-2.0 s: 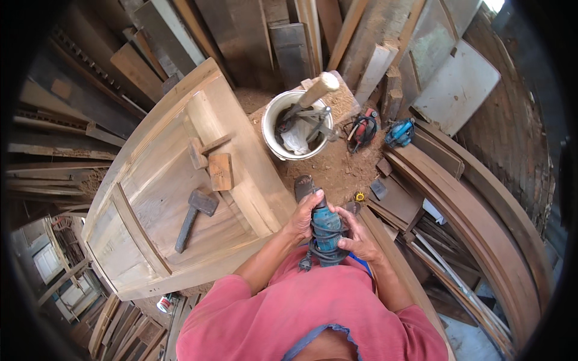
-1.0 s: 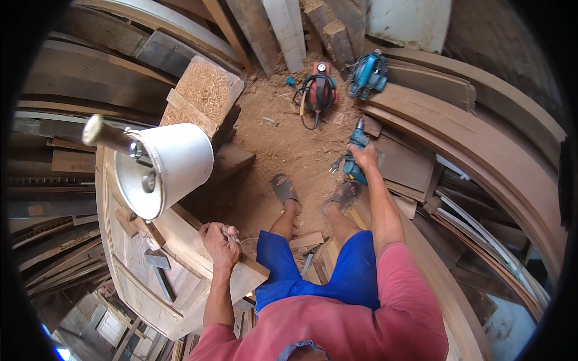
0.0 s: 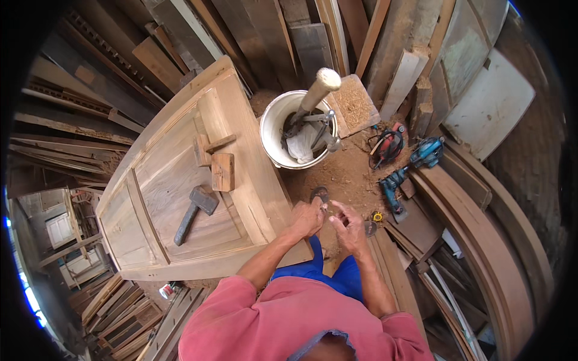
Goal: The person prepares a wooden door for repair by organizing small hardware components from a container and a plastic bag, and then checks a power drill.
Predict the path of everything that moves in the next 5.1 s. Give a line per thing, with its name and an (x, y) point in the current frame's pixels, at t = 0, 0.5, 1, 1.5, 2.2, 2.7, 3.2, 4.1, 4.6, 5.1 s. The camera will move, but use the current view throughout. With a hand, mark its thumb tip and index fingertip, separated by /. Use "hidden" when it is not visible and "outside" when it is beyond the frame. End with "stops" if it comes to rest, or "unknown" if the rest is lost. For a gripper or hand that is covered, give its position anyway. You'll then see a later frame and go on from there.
small white plastic bag: (302, 144) (302, 144) (302, 144) (296, 148) (274, 119) (231, 173) (274, 193) (268, 189) stops
small cream electrical socket: hidden hidden hidden hidden (282, 146) hidden hidden hidden (299, 153) (283, 131)
thin metal drill bit: (326, 209) (373, 133) hidden hidden hidden hidden hidden hidden hidden hidden
left hand: (322, 211)/(319, 207) (295, 174)/(289, 161) (261, 151)/(256, 143) (265, 157)/(260, 149) (258, 115)/(260, 104) (214, 168)/(219, 156) (263, 189)/(266, 184) (257, 185)/(261, 180) stops
right hand: (336, 216)/(335, 204) (354, 141)/(352, 143) (299, 143)/(305, 141) (305, 144)/(311, 141) (306, 111)/(306, 110) (309, 153)/(308, 151) (303, 152)/(306, 152) (304, 153)/(306, 152) (309, 149)/(307, 144) (293, 144)/(285, 128)

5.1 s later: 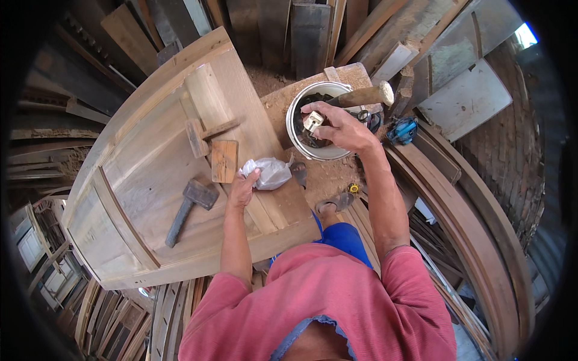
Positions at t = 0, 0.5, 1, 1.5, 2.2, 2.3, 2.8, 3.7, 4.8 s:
small white plastic bag: (269, 173) (269, 173) (268, 173) (268, 172) (270, 165) (271, 165) (268, 163) stops
small cream electrical socket: (313, 121) (317, 115) (318, 110) (326, 118) (358, 152) (356, 157) (344, 149) (358, 124) (341, 127)
left hand: (257, 170)/(260, 164) (257, 169)/(259, 164) (257, 171)/(256, 163) (257, 170)/(256, 160) (259, 161)/(260, 156) (260, 161)/(261, 155) (257, 160)/(258, 154) (255, 159)/(251, 153) (255, 159)/(253, 153)
right hand: (316, 133)/(305, 115) (316, 121)/(314, 112) (313, 117)/(313, 114) (340, 120)/(323, 95) (363, 154)/(354, 119) (361, 159)/(353, 122) (353, 151)/(339, 113) (358, 129)/(343, 96) (338, 130)/(325, 110)

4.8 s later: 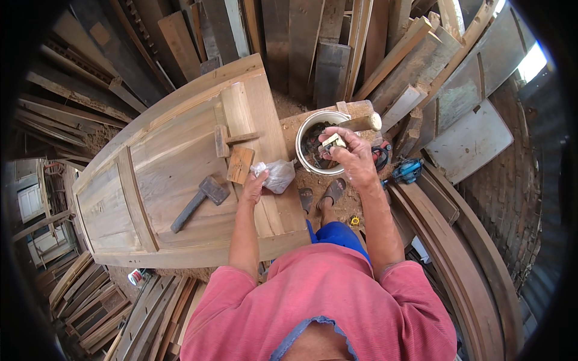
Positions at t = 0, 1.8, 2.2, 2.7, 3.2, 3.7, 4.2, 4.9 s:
right hand: (333, 149)/(326, 132) (314, 154)/(314, 154) (314, 155)/(314, 153) (309, 156)/(304, 147) (313, 148)/(312, 148) (322, 152)/(321, 147) (317, 165)/(312, 163) (310, 158)/(306, 156)

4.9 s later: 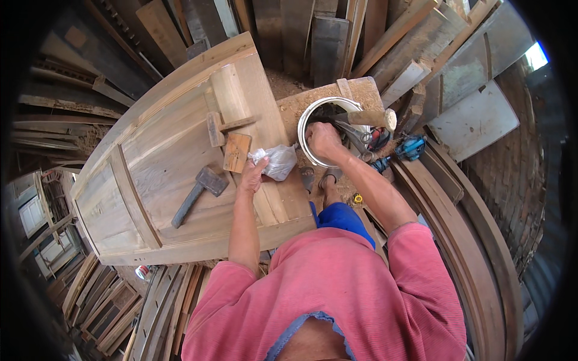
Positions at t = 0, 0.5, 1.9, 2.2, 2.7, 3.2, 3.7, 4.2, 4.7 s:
small white plastic bag: (277, 162) (279, 160) (246, 173) (246, 173) (246, 173) (246, 173) (246, 173) (246, 173) (274, 178)
small cream electrical socket: hidden hidden (297, 203) (292, 220) (286, 215) (278, 214) (284, 208) (280, 200) (345, 131)
left hand: (267, 158)/(267, 152) (269, 155)/(270, 151) (283, 209)/(279, 194) (281, 226)/(275, 211) (269, 215)/(271, 204) (256, 207)/(266, 202) (259, 215)/(253, 192) (267, 203)/(264, 200) (273, 189)/(265, 172)
right hand: (312, 140)/(308, 138) (321, 142)/(322, 139) (295, 220)/(302, 200) (290, 232)/(300, 216) (282, 232)/(292, 210) (276, 230)/(287, 207) (282, 223)/(296, 194) (280, 220)/(286, 195) (350, 137)/(357, 114)

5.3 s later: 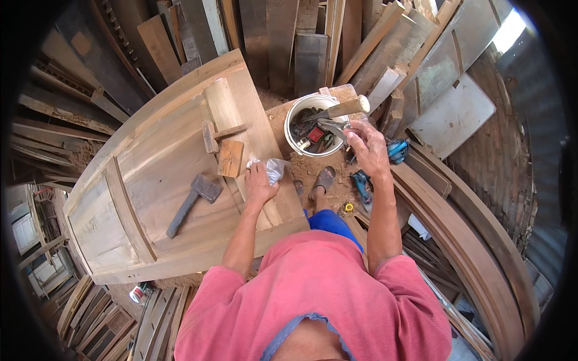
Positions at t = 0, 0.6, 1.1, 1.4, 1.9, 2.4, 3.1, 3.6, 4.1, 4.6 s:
small white plastic bag: (272, 170) (321, 133) (304, 131) (308, 136) (308, 136) (308, 136) hidden hidden hidden hidden
orange-brown wooden block: (230, 158) (230, 158) (230, 158) (230, 158) (257, 145) (320, 131) (320, 131) hidden hidden hidden
T-shaped wooden mallet: (213, 136) (213, 136) (213, 136) (213, 136) (213, 136) (213, 138) (296, 121) (318, 132) (313, 141) (312, 135)
left hand: (275, 184)/(263, 162) (310, 152)/(318, 123) (325, 148)/(315, 142) (272, 144)/(255, 130) (261, 160)/(251, 138) (254, 123)/(233, 104) (292, 132)/(284, 115) (305, 149)/(295, 134) (304, 157)/(292, 128) (304, 159)/(301, 137)
right hand: (352, 135)/(351, 125) (361, 127)/(358, 116) (349, 148)/(350, 137) (353, 137)/(359, 124) (365, 134)/(370, 124) (374, 134)/(376, 127) (364, 138)/(367, 131) (345, 163)/(345, 162) (348, 150)/(338, 140) (344, 141)/(338, 137)

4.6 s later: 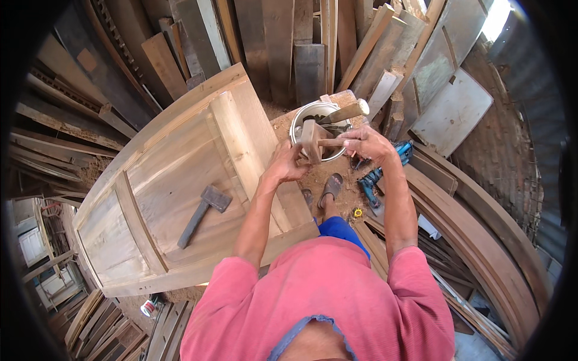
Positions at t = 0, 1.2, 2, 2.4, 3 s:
white bucket of tools: (320, 132) (325, 133) (368, 221) (391, 243) (415, 250)
left hand: (308, 165)/(303, 145) (273, 165)/(248, 147) (291, 218)/(294, 179) (285, 221)/(288, 177) (271, 217)/(267, 172)
right hand: (345, 144)/(339, 142) (334, 154)/(329, 155) (365, 238)/(360, 240) (384, 256)/(381, 252) (409, 259)/(408, 256)

